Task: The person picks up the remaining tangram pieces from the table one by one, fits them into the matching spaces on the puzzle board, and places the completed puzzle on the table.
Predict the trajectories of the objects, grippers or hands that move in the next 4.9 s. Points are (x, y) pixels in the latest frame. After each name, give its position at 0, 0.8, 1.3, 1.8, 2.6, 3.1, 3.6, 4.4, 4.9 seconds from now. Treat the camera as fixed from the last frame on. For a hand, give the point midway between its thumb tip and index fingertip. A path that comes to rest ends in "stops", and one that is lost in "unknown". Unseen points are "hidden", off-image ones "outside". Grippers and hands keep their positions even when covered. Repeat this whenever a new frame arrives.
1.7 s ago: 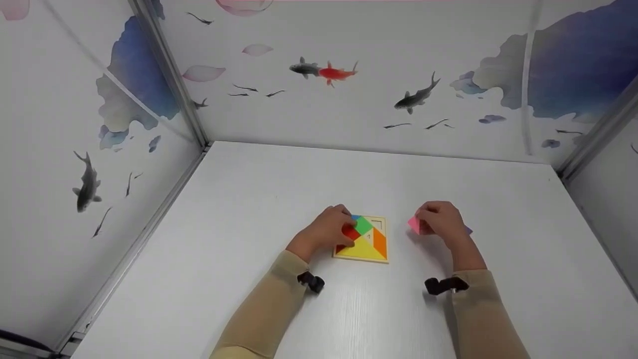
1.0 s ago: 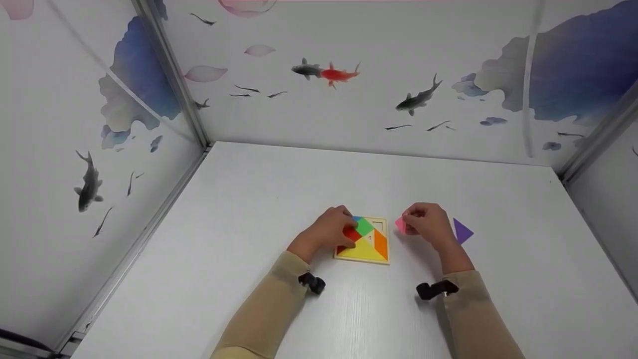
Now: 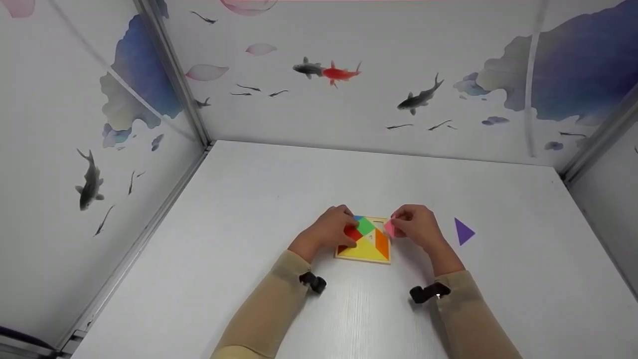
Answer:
small pink triangle tangram piece: (390, 228) (382, 230) (379, 230) (375, 233) (372, 236) stops
right hand: (395, 221) (386, 223) (384, 223) (381, 225) (376, 229) stops

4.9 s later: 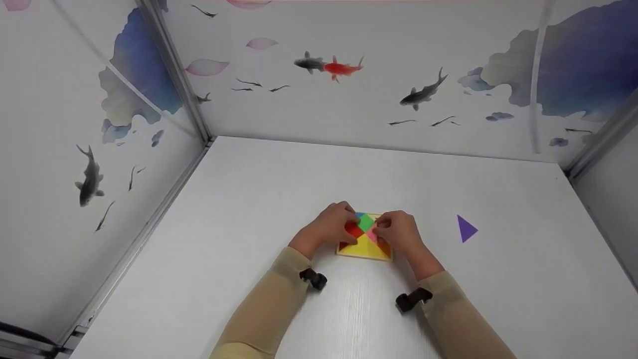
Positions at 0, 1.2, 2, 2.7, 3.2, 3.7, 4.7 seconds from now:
right hand: (378, 228) (379, 228) (381, 224) (400, 214) (413, 210) (429, 207) (449, 213)

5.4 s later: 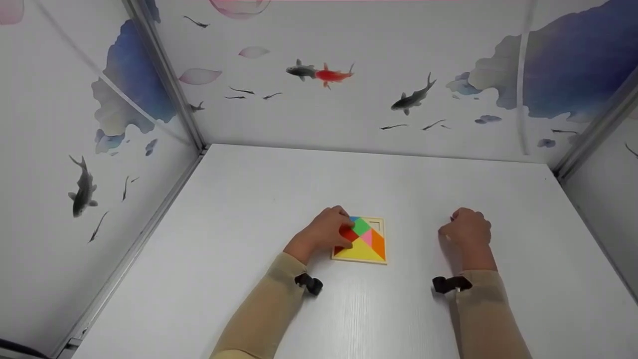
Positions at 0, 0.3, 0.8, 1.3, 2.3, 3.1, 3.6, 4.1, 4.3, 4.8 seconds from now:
purple triangle tangram piece: (459, 229) (459, 229) (455, 224) (455, 229) (454, 225) (453, 223) (447, 218) (440, 212) (435, 210) (419, 211)
right hand: (453, 227) (457, 227) (460, 230) (460, 232) (458, 228) (460, 218) (455, 212) (446, 207) (442, 206) (427, 207)

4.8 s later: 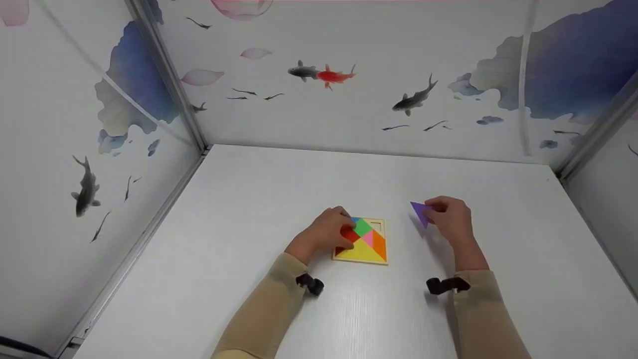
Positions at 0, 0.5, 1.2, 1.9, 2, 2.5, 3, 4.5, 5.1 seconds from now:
purple triangle tangram piece: (420, 211) (409, 212) (395, 214) (383, 217) (382, 218) (378, 220) (376, 221) stops
right hand: (428, 208) (416, 209) (403, 211) (393, 214) (391, 214) (388, 216) (385, 217) (383, 220) (383, 221)

